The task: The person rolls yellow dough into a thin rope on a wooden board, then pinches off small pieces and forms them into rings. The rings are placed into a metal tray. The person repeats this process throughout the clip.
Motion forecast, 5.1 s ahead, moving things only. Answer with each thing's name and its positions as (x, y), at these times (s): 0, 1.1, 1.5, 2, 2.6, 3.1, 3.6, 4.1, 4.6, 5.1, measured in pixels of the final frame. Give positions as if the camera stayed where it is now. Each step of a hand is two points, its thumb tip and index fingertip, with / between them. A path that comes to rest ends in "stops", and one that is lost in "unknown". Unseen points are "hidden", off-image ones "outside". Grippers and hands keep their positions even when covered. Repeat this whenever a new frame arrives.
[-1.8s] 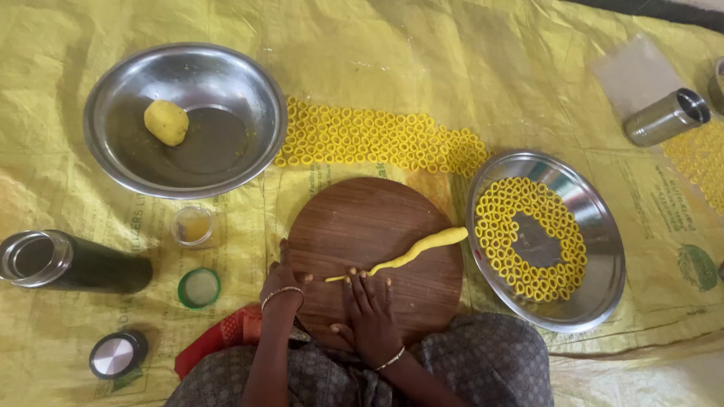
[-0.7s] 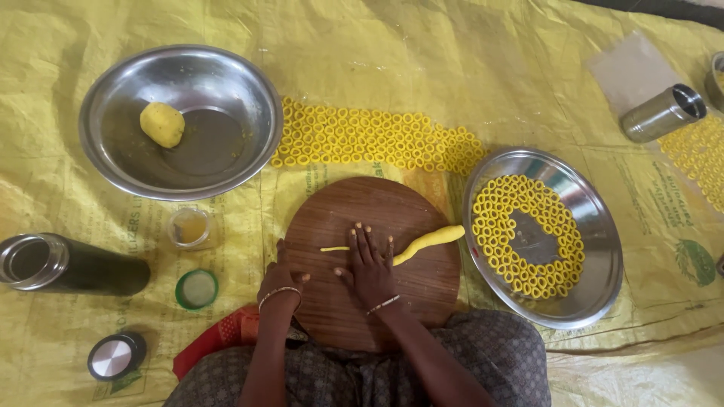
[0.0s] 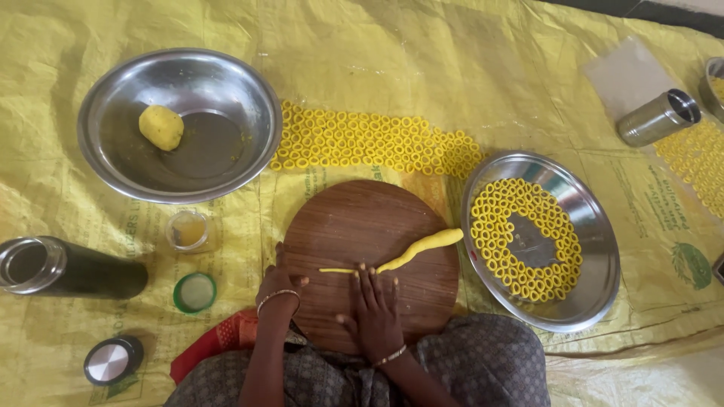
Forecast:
yellow dough rope: (402, 259) (406, 251) (404, 256) (407, 251) (406, 251) (405, 250) (408, 247) (407, 246) (408, 245) (413, 243)
left hand: (304, 279)/(276, 242) (304, 278)/(275, 240) (303, 278)/(275, 237) (337, 272)/(342, 260) (351, 268)/(348, 266) (350, 266)/(345, 266) (349, 264)/(348, 268) (353, 263)/(351, 265) (356, 268)/(354, 265) (347, 276)/(349, 259)
right hand: (334, 314)/(355, 271) (344, 279)/(369, 241) (374, 289)/(376, 261) (398, 278)/(389, 260) (358, 296)/(362, 278) (367, 281)/(358, 274) (370, 272)/(367, 266) (364, 274)/(362, 267) (367, 273)/(362, 266) (364, 278)/(360, 260)

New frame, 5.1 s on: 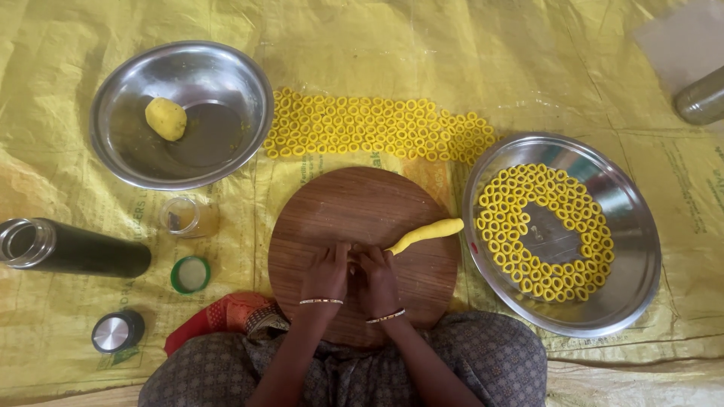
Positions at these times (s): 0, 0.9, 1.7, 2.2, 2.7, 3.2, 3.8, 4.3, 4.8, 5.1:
yellow dough rope: (412, 236) (413, 236) (412, 240) (410, 241) (399, 253) (402, 249) (401, 243) (406, 244) (372, 257) (384, 260)
small yellow dough ring: hidden (330, 252) (336, 252) (303, 244) (293, 244) stops
left hand: (342, 268)/(345, 251) (329, 251)/(330, 248) (334, 248)/(331, 246) (302, 240)/(302, 235) (283, 253)/(281, 230) (356, 271)/(352, 263) (333, 262)/(335, 253) (361, 266)/(360, 256) (365, 291)/(357, 242) (346, 277)/(341, 234)
right hand: (355, 271)/(350, 252) (353, 269)/(352, 259) (356, 256)/(353, 244) (367, 249)/(363, 241) (398, 248)/(391, 236) (423, 259)/(412, 225) (424, 251)/(415, 229) (421, 249)/(406, 238) (376, 266)/(368, 247) (359, 290)/(357, 258)

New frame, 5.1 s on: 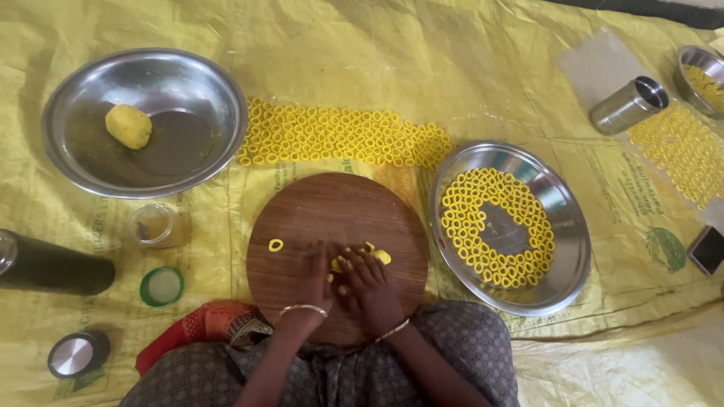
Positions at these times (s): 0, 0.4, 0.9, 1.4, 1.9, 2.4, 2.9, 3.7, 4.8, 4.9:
yellow dough rope: (364, 259) (378, 234) (361, 254) (356, 246) (354, 253) (366, 256) (397, 249) (368, 254) stops
small yellow dough ring: (276, 244) (276, 244) (276, 244) (276, 244) (276, 244) (295, 241) (367, 249) hidden hidden hidden
left hand: (326, 279)/(320, 237) (280, 259)/(265, 234) (274, 259)/(269, 238) (271, 268)/(267, 239) (275, 250)/(276, 238) (288, 246)/(286, 236) (355, 252)/(356, 245) (420, 259)/(418, 237) (402, 273)/(411, 234) (403, 275)/(410, 234)
right hand: (343, 289)/(340, 258) (325, 229)/(330, 198) (323, 278)/(325, 243) (357, 243)/(357, 213) (354, 260)/(355, 226) (385, 253)/(381, 236) (376, 254)/(368, 246) (494, 198)/(501, 195) (502, 211)/(507, 211) (503, 211)/(508, 212)

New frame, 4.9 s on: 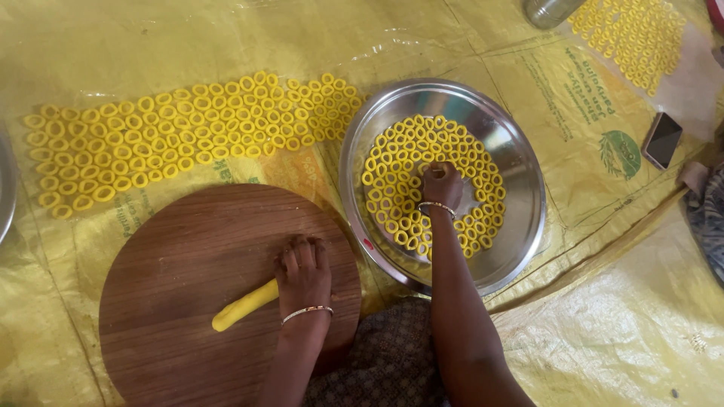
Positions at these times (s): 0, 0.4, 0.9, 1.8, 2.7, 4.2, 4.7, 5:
yellow dough rope: (260, 297) (261, 296) (258, 296) (258, 298) (238, 295) (232, 254) (230, 316) (239, 256)
left hand: (317, 292)/(315, 239) (322, 296)/(317, 240) (319, 290)/(314, 237) (317, 280)/(316, 237) (172, 382)/(119, 318) (194, 365)/(141, 323) (190, 354)/(141, 320) (195, 367)/(144, 323)
right hand: (427, 169)/(433, 168) (430, 170)/(433, 168) (431, 176)/(429, 169) (424, 178)/(424, 173) (262, 346)/(249, 316) (140, 290)/(128, 243) (195, 383)/(181, 339) (158, 297)/(137, 257)

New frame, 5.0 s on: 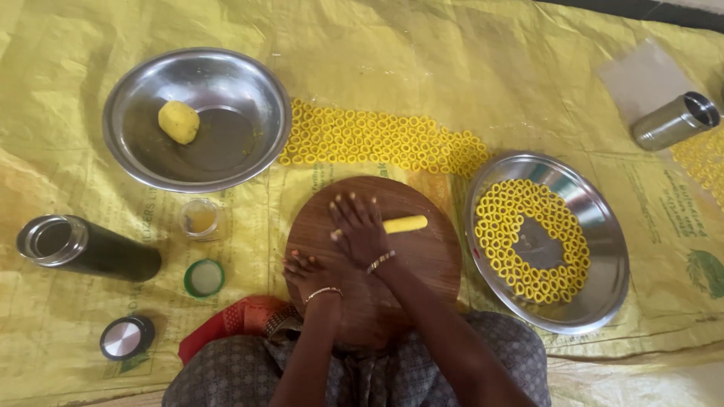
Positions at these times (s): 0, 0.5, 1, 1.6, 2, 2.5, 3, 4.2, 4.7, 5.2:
yellow dough rope: (389, 226) (385, 256) (386, 238) (386, 244) (385, 250) (385, 252) (385, 249) (387, 248) (387, 243) (390, 243)
right hand: (332, 235)/(333, 203) (339, 296)/(335, 260) (334, 265)/(328, 232) (335, 285)/(323, 251) (332, 293)/(327, 262) (336, 290)/(332, 256) (336, 283)/(324, 258) (333, 285)/(332, 250) (332, 264)/(331, 233) (335, 263)/(333, 234)

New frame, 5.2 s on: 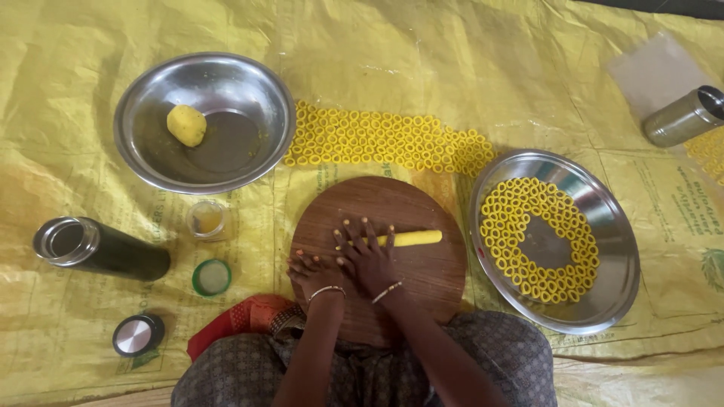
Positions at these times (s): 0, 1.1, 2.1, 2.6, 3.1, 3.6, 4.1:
left hand: (332, 295)/(315, 254) (346, 287)/(317, 254) (345, 283)/(311, 251) (338, 282)/(311, 250) (337, 274)/(309, 250) (341, 280)/(311, 250) (336, 285)/(310, 249)
right hand: (339, 260)/(337, 230) (343, 284)/(345, 250) (342, 278)/(346, 244) (341, 259)/(346, 226) (342, 257)/(348, 225) (348, 265)/(353, 234) (351, 280)/(359, 248)

